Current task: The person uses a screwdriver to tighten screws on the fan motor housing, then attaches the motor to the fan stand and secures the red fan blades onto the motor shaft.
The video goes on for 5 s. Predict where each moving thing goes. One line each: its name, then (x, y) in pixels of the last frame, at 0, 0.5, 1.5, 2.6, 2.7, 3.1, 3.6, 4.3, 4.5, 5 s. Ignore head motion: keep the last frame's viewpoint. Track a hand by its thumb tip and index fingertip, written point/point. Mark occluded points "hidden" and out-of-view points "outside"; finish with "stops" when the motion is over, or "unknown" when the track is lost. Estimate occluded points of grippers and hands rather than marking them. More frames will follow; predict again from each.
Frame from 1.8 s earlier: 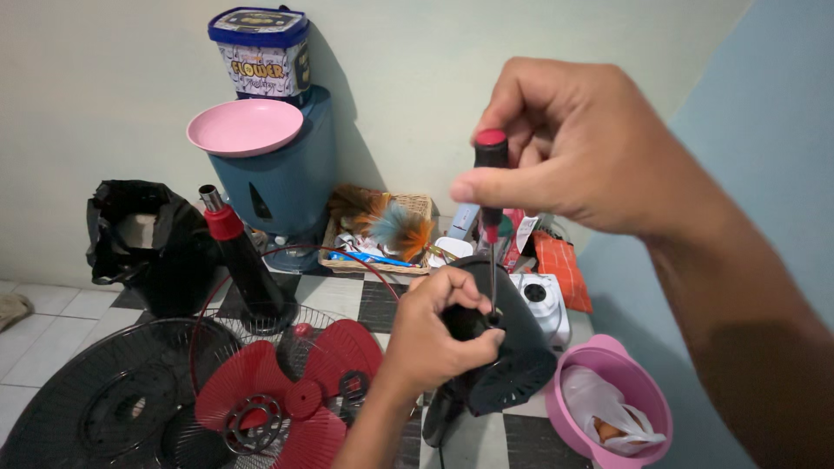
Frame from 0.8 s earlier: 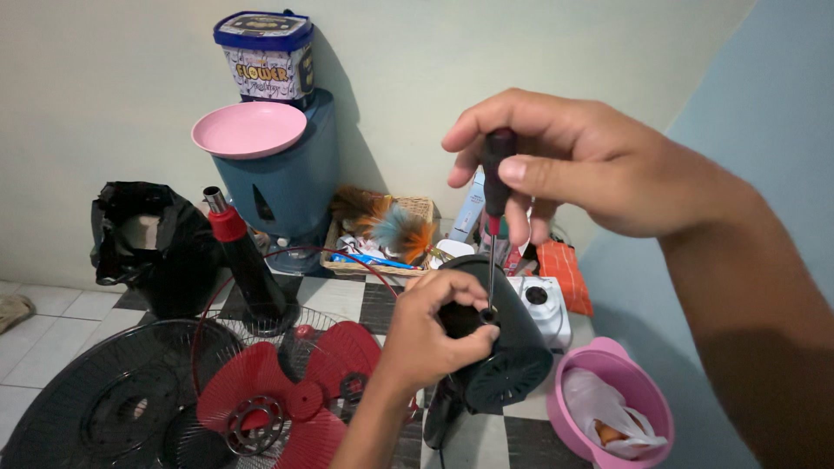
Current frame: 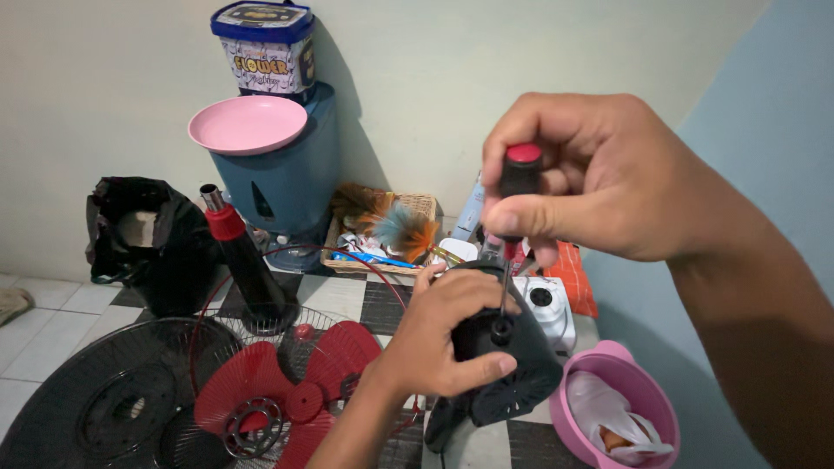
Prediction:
black and red screwdriver: (513, 232) (531, 223) (534, 224) (540, 223) (545, 222) (540, 230) (548, 241) (547, 232) (549, 235) (528, 235)
left hand: (511, 371)/(507, 314) (502, 359)/(505, 331) stops
right hand: (500, 218)/(490, 180) (553, 177)/(523, 137) (560, 165)/(515, 154) (538, 179)/(545, 165) (541, 172)/(548, 160) (556, 188)/(530, 153) (540, 189)/(584, 195) (577, 173)/(546, 179) (581, 179)/(550, 186) (574, 180)/(512, 148)

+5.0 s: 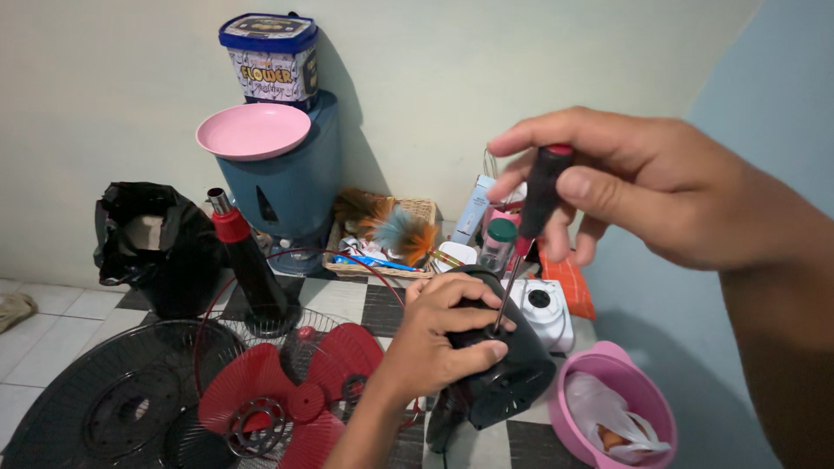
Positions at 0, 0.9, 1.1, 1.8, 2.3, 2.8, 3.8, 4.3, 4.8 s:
black and red screwdriver: (528, 233) (506, 220) (506, 226) (504, 224) (498, 214) (497, 217) (496, 219) (526, 203) (515, 222)
black fan motor housing: (495, 352) (490, 351) (486, 348) (484, 345) stops
left hand: (500, 357)/(504, 330) (495, 356)/(499, 330) (490, 350)/(494, 324) (485, 346)/(491, 320) (480, 342)/(484, 318) (483, 346)/(487, 320) (487, 350)/(489, 326) (482, 343)/(484, 317) (474, 337)/(484, 320)
right hand: (570, 181)/(512, 151) (489, 181)/(473, 152) (532, 169)/(479, 145) (517, 181)/(488, 154) (523, 154)/(476, 136) (510, 159)/(483, 158) (474, 183)/(486, 161) (521, 149)/(524, 125) (510, 177)/(508, 160)

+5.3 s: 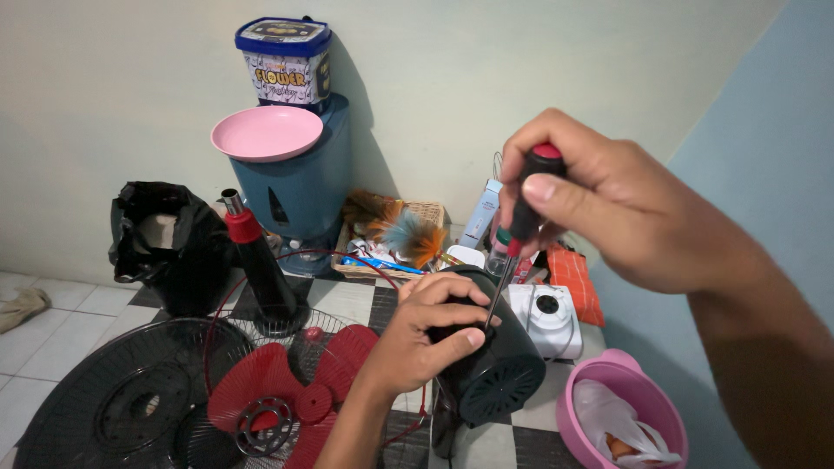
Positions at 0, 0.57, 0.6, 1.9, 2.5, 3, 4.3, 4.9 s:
black and red screwdriver: (520, 234) (511, 224) (510, 222) (524, 228) (534, 231) (534, 227) (549, 245) (529, 235)
left hand: (480, 342)/(489, 325) (480, 340)/(488, 325) (480, 340)/(488, 324) (487, 341)/(497, 325) (495, 354)/(503, 330) (494, 350)/(499, 326) (495, 352)/(502, 334) (496, 353)/(503, 337)
right hand: (532, 185)/(510, 184) (530, 183)/(497, 136) (538, 176)/(497, 131) (527, 180)/(513, 150) (527, 179)/(561, 169) (533, 171)/(548, 158) (559, 182)/(523, 175) (561, 172)/(511, 140)

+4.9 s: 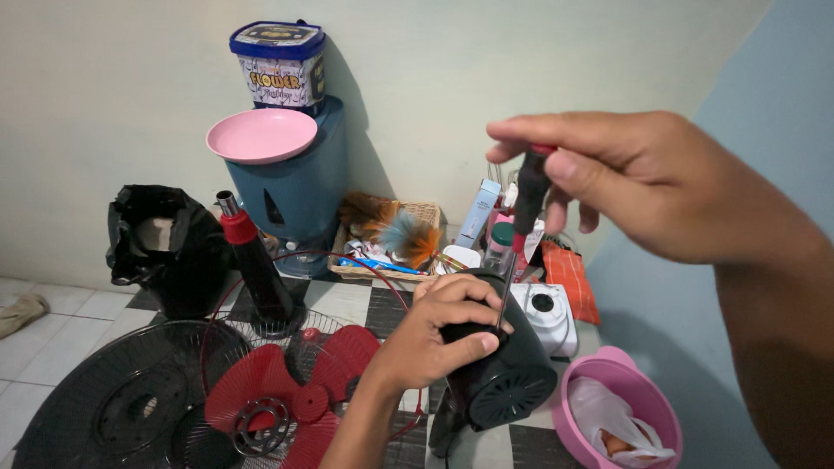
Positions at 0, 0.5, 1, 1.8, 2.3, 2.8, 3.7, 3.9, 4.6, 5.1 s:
black and red screwdriver: (523, 231) (541, 228) (542, 218) (641, 195) (619, 190) (599, 197) (591, 203) (595, 203) (597, 210) (596, 213)
right hand: (552, 168)/(503, 137) (536, 165)/(536, 164) (544, 158)/(530, 154) (715, 102)/(671, 98) (687, 93)/(645, 91) (658, 110)/(621, 106) (644, 115)/(608, 112) (647, 117)/(611, 110) (651, 131)/(616, 117) (656, 137)/(620, 123)

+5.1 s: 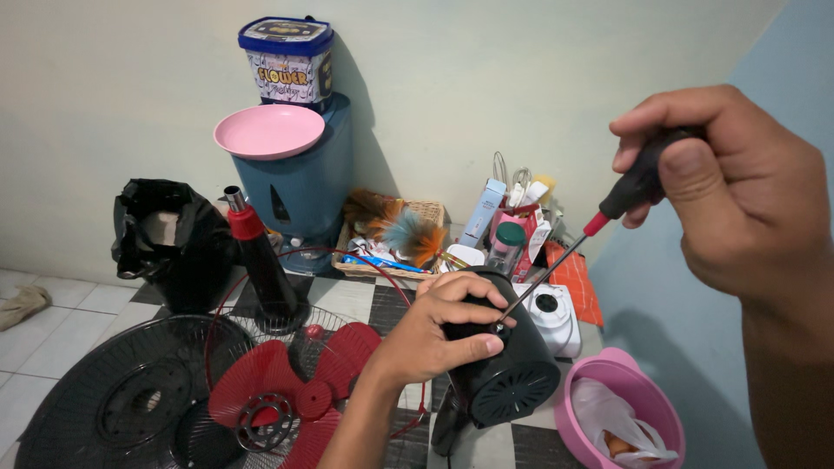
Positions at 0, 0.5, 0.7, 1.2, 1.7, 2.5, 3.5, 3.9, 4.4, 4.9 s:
black and red screwdriver: (606, 215) (609, 215) (620, 215) (580, 232) (568, 234) (551, 237) (540, 231) (537, 227) (542, 235) (541, 226)
right hand: (670, 139)/(632, 125) (683, 146)/(647, 126) (698, 142)/(653, 122) (626, 167)/(590, 153) (606, 171)/(569, 157) (591, 192)/(548, 148) (579, 184)/(535, 140) (560, 183)/(550, 140) (562, 184)/(561, 152) (571, 171)/(552, 140)

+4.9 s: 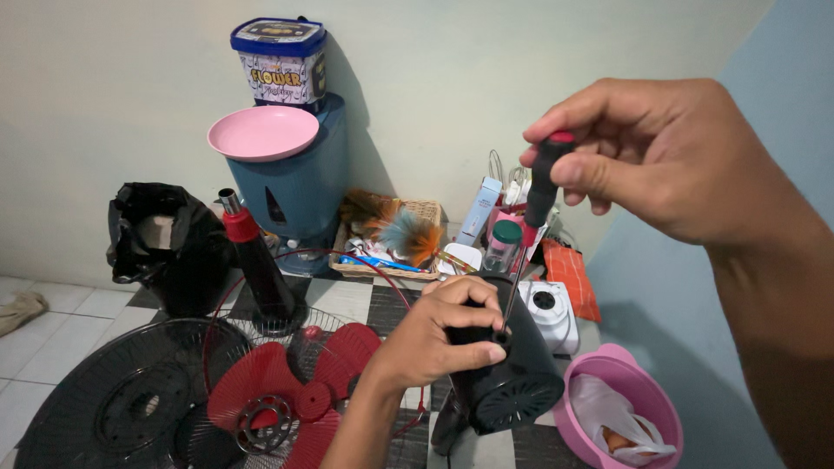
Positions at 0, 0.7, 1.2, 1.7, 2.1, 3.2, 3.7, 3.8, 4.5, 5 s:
black and red screwdriver: (533, 223) (525, 231) (530, 231) (526, 226) (522, 228) (581, 181) (626, 183) (631, 187) (664, 201) (681, 268)
left hand: (497, 361)/(496, 334) (499, 360)/(495, 334) (497, 359)/(494, 333) (494, 353)/(486, 327) (497, 355)/(492, 328) (491, 354)/(484, 328) (492, 360)/(486, 330) (491, 359)/(485, 329) (494, 383)/(488, 346) (493, 401)/(490, 363)
right hand: (561, 168)/(542, 137) (546, 173)/(518, 143) (528, 196)/(565, 169) (560, 168)/(522, 140) (528, 179)/(544, 158) (621, 97)/(633, 85) (673, 88)/(668, 78) (678, 87)/(668, 79) (702, 137)/(681, 123) (704, 215)/(690, 248)

